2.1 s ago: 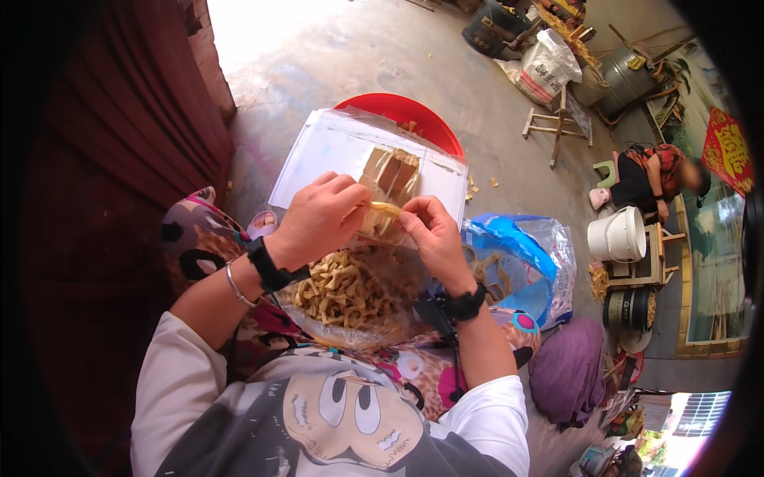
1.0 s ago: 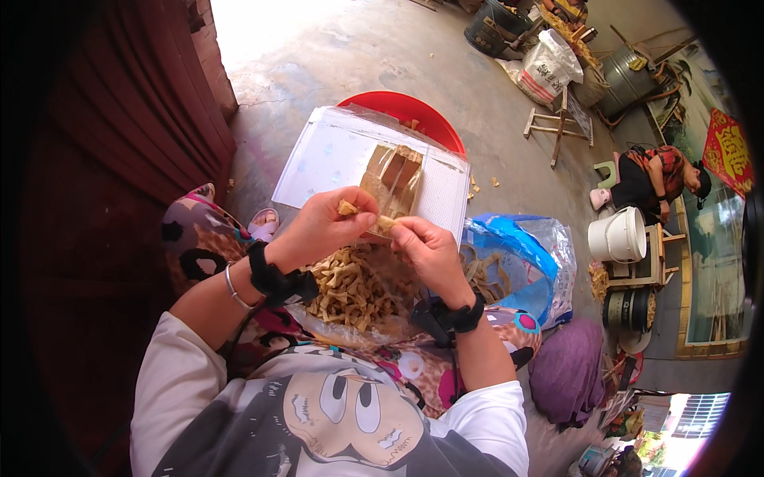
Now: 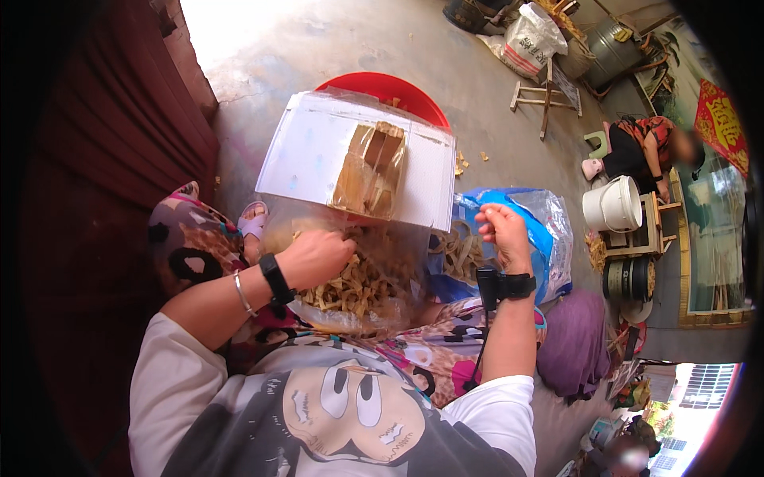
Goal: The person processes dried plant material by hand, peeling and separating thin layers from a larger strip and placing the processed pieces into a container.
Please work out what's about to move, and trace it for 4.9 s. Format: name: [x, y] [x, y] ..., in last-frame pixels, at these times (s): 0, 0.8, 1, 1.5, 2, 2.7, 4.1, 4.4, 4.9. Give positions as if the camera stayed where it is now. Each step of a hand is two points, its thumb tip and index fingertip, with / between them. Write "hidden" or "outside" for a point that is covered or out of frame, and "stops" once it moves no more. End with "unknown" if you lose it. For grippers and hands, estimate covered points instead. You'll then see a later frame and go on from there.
long tan dried strip: hidden hidden hidden [542, 217] [455, 280] [438, 229] [451, 209] [513, 217] [497, 226]
left hand: [338, 260]/[336, 254] [350, 283]/[351, 275] [352, 285]/[353, 276] [351, 286]/[353, 278] [395, 329]/[422, 265] [342, 232]/[342, 219] [335, 274]/[337, 260] [327, 294]/[339, 248] [385, 281]/[395, 264]
right hand: [488, 211]/[481, 209] [428, 256]/[425, 243] [427, 262]/[426, 258] [591, 215]/[584, 210] [486, 342]/[471, 309] [553, 249]/[555, 242] [466, 212]/[455, 210] [527, 219]/[513, 213] [504, 239]/[487, 230]

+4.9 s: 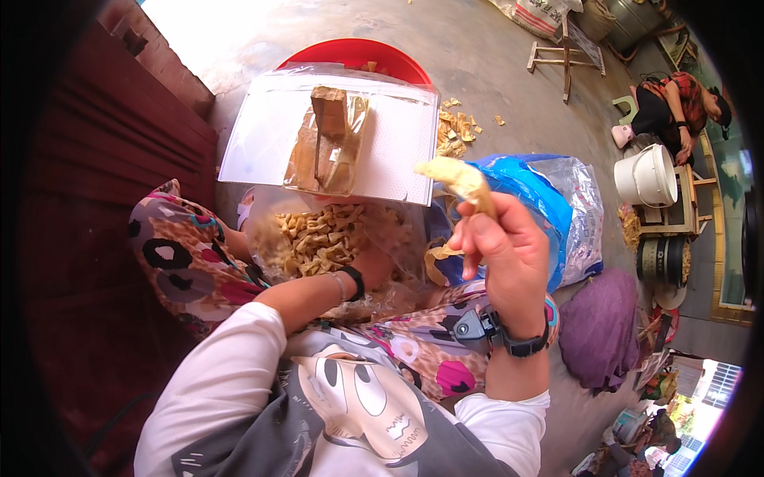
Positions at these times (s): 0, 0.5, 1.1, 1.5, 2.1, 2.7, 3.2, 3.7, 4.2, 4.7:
long tan dried strip: [468, 197] [382, 228] [335, 217] [331, 232] [346, 226] [335, 231] [337, 211] [336, 229] [328, 213] [338, 164]
left hand: [389, 261]/[400, 243] [319, 264]/[311, 250] [302, 213]/[312, 192] [341, 264]/[323, 291] [322, 238]/[321, 223] [319, 227]/[315, 213] [310, 207]/[306, 229] [316, 217]/[319, 219] [299, 212]/[298, 210] [298, 172]/[306, 160]
right hand: [476, 215]/[457, 204] [403, 234]/[385, 240] [354, 235]/[342, 239] [344, 245]/[327, 217] [363, 211]/[352, 215] [342, 238]/[327, 223] [371, 219]/[365, 224] [355, 223]/[352, 229] [352, 207]/[350, 212] [364, 165]/[369, 166]

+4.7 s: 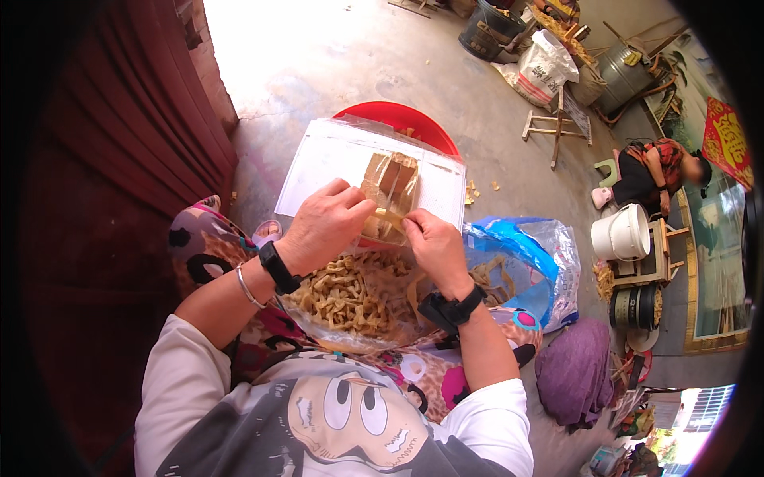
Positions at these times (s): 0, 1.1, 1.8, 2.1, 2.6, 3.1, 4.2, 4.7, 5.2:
long tan dried strip: [389, 217] [399, 262] [382, 266] [385, 264] [393, 264] [385, 271] [388, 256] [393, 259] [392, 284]
left hand: [354, 218]/[365, 209] [384, 264]/[389, 262] [373, 272]/[372, 262] [375, 268]/[367, 263] [370, 266]/[358, 280] [377, 263]/[373, 267] [354, 239]/[368, 228] [379, 262]/[391, 241] [381, 275]/[388, 267]
right hand: [409, 221]/[410, 222] [397, 276]/[390, 262] [388, 275]/[386, 255] [393, 269]/[379, 258] [417, 261]/[409, 268] [396, 269]/[390, 276] [401, 282]/[397, 285] [396, 269]/[388, 258] [398, 267]/[387, 266]

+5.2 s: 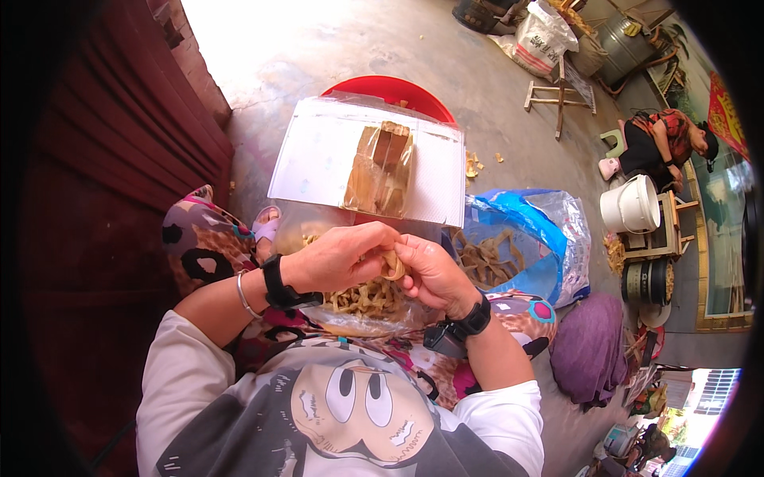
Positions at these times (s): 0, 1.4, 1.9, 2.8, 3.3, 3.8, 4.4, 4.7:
long tan dried strip: [392, 264] [397, 241] [389, 255] [387, 207] [384, 251] [392, 262] [387, 240] [393, 236]
left hand: [379, 255]/[386, 245] [373, 241]/[364, 250] [382, 248]/[379, 252] [356, 216]/[368, 203] [381, 263]/[370, 284] [380, 264]/[388, 249] [373, 244]/[369, 238] [371, 236]/[362, 248]
right hand: [398, 244]/[386, 244] [425, 237]/[414, 235] [398, 247]/[392, 247] [399, 214]/[394, 224] [387, 264]/[376, 248] [398, 240]/[386, 248] [394, 248]/[377, 237] [422, 238]/[415, 237]

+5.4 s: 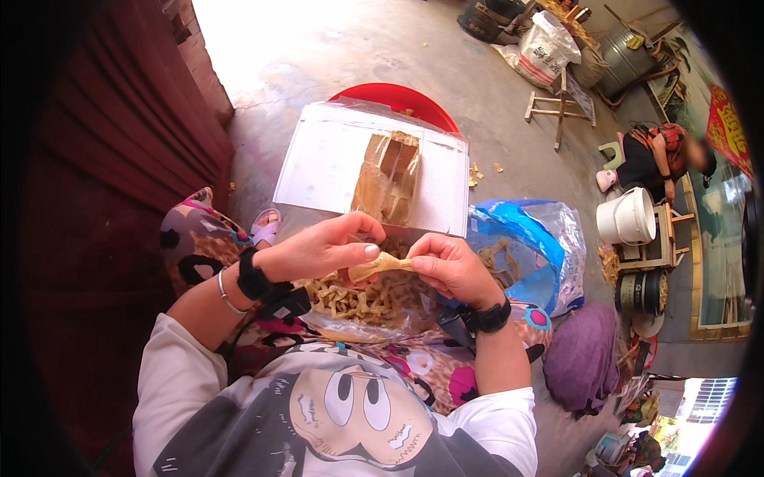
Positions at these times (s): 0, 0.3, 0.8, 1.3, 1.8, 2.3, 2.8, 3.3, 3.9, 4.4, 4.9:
long tan dried strip: [384, 264] [389, 260] [396, 195] [385, 246] [397, 249] [391, 276] [385, 256] [392, 271] [402, 259] [390, 257] [399, 204]
left hand: [377, 252]/[380, 243] [373, 262]/[368, 262] [365, 191]/[369, 186] [360, 236]/[378, 225] [377, 250]/[381, 261] [379, 277]/[387, 265] [373, 263]/[383, 244] [380, 261]/[374, 255] [379, 263]/[362, 277] [372, 262]/[370, 258] [357, 206]/[363, 197]
right hand: [414, 261]/[411, 262] [402, 259]/[397, 258] [419, 199]/[417, 200] [401, 249]/[388, 248] [398, 264]/[395, 239] [395, 256]/[382, 254] [394, 260]/[383, 253] [401, 278]/[381, 271] [431, 249]/[427, 251] [408, 250]/[402, 252] [421, 205]/[423, 206]

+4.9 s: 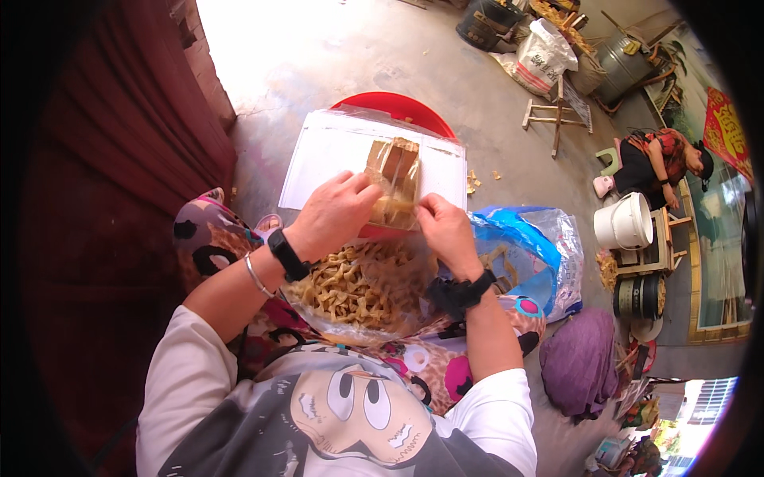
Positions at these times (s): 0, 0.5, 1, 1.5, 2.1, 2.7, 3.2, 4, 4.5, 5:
long tan dried strip: [399, 205] [390, 241] [398, 252] [389, 253] [404, 239] [399, 253] [392, 262] [397, 238] [400, 258] [409, 241]
left hand: [359, 207]/[365, 199] [352, 220]/[355, 212] [386, 267]/[394, 257] [384, 258]/[383, 249] [392, 245]/[386, 241] [378, 248]/[374, 254] [377, 257]/[372, 254] [375, 239]/[386, 225] [394, 279]/[385, 288] [395, 255]/[387, 245]
right hand: [420, 207]/[421, 207] [409, 274]/[404, 275] [403, 252]/[391, 249] [399, 259]/[394, 241] [411, 248]/[396, 232] [421, 257]/[414, 259] [410, 258]/[408, 258] [409, 235]/[401, 233] [399, 278]/[387, 249] [415, 242]/[402, 244]

